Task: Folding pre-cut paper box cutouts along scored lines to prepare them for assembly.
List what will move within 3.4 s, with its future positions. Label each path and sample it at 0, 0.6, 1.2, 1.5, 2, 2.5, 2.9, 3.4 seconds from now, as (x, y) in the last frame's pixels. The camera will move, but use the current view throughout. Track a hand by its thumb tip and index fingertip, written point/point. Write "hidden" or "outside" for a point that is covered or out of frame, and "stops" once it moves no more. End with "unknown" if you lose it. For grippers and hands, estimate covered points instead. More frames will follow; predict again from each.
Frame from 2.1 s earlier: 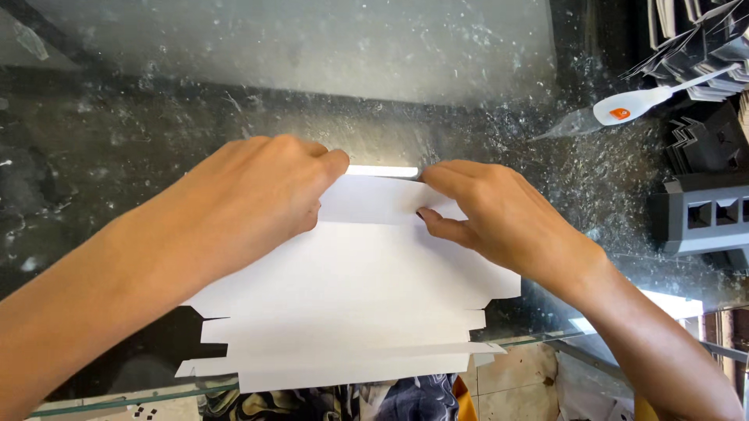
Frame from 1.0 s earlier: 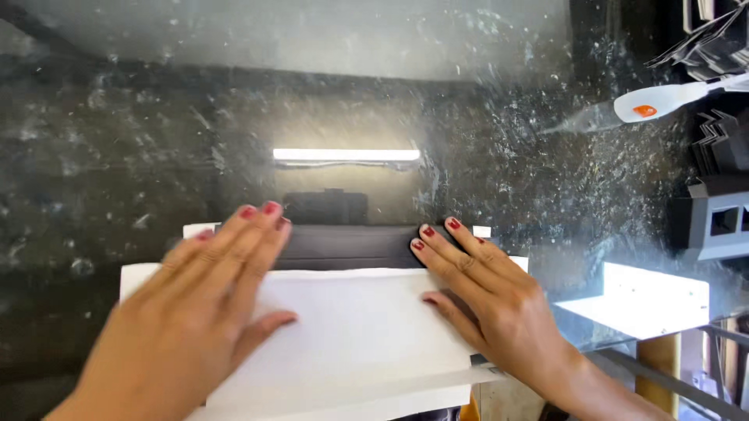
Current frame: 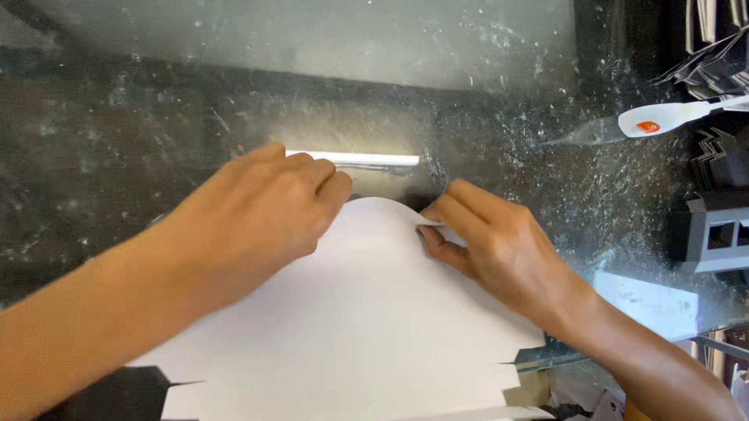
white and black paper box cutout: (342, 327) (346, 300) (338, 317) (322, 312) (350, 328) (328, 336) (317, 313) (325, 320)
left hand: (270, 209)/(304, 219) (309, 228)/(325, 240) (308, 317)/(318, 246) (397, 331)/(410, 246) (266, 288)/(266, 249) (294, 263)/(294, 270) (292, 253)/(292, 248) (320, 274)/(339, 220)
right hand: (429, 226)/(434, 231) (403, 219)/(403, 213) (457, 315)/(434, 270) (451, 310)/(430, 256) (446, 290)/(450, 265) (367, 282)/(357, 267) (369, 252)/(354, 246) (364, 250)/(355, 248)

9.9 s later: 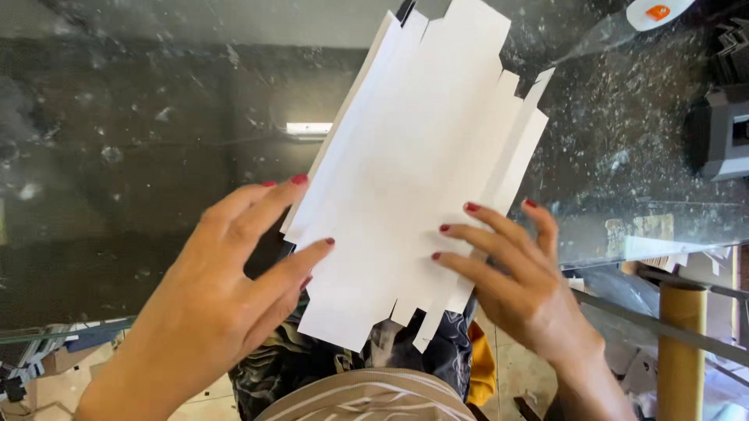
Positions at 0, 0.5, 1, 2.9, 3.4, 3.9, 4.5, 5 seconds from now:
white and black paper box cutout: (412, 170) (407, 168) (409, 163) (383, 161) (385, 163) (403, 153) (406, 160) (383, 154)
left hand: (299, 275)/(320, 243) (306, 317)/(296, 246) (244, 235)/(289, 228) unknown
right hand: (470, 261)/(438, 252) (433, 376)/(435, 308) (465, 306)/(444, 288) (460, 114)/(500, 35) (436, 307)/(438, 298) (442, 277)/(422, 242) (415, 303)/(414, 291) (435, 277)/(422, 264)

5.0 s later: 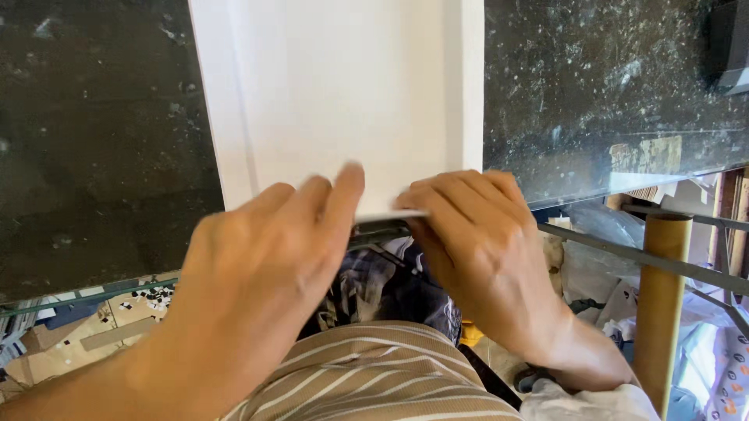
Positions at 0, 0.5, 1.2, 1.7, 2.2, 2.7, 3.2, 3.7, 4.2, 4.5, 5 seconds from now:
white and black paper box cutout: (349, 64) (338, 54) (360, 26) (352, 1) outside (360, 17) (366, 20) (375, 34) outside outside (353, 57)
left hand: (317, 211)/(341, 180) (319, 193)/(341, 163) (336, 199)/(362, 175) (328, 204)/(357, 128) (363, 188)/(367, 185) (340, 180)/(369, 159) (346, 164)/(355, 145) (366, 221)/(358, 169) (210, 60)/(221, 32) (303, 92)/(300, 52) (263, 255)/(302, 221)
right hand: (421, 215)/(405, 199) (393, 207)/(389, 122) (406, 195)/(390, 183) (404, 176)/(389, 133) (415, 178)/(402, 182) (388, 176)/(384, 172) (384, 172)/(385, 158) (398, 197)/(396, 172) (498, 139)/(538, 73) (383, 243)/(404, 163) (448, 226)/(434, 200)

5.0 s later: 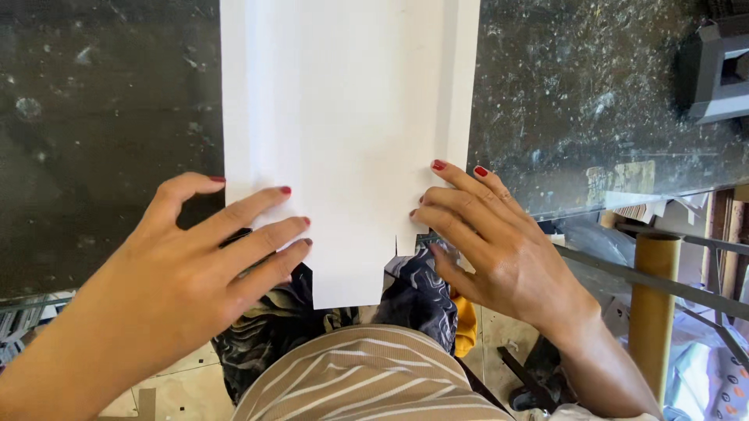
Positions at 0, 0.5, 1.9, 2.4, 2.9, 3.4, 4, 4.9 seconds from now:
white and black paper box cutout: (349, 94) (344, 127) (315, 82) (329, 58) (329, 52) (332, 64) (329, 57) (336, 44)
left hand: (264, 265)/(299, 236) (261, 274)/(296, 254) (297, 204)/(320, 183) (273, 208)/(328, 123) (319, 182)/(336, 171) (329, 214)/(344, 201) (312, 184)/(333, 155) (314, 173)/(324, 181)
right hand: (430, 243)/(417, 221) (407, 265)/(408, 258) (399, 210)/(383, 201) (371, 193)/(366, 97) (380, 186)/(374, 165) (380, 207)/(358, 202) (365, 189)/(360, 143) (373, 175)/(360, 173)

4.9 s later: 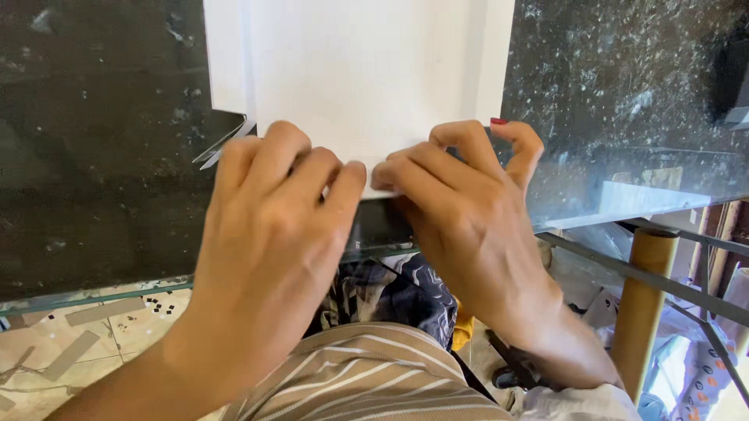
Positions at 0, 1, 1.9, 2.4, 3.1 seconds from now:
white and black paper box cutout: (360, 23) (366, 15) (363, 22) (357, 23) outside
left hand: (327, 177)/(338, 188) (334, 207)/(341, 201) (335, 180)/(340, 213) (335, 161)/(346, 151) (351, 183)/(342, 190)
right hand: (394, 181)/(381, 179) (412, 210)/(390, 221) (399, 192)/(390, 198) (371, 185)/(385, 152) (398, 191)/(386, 192)

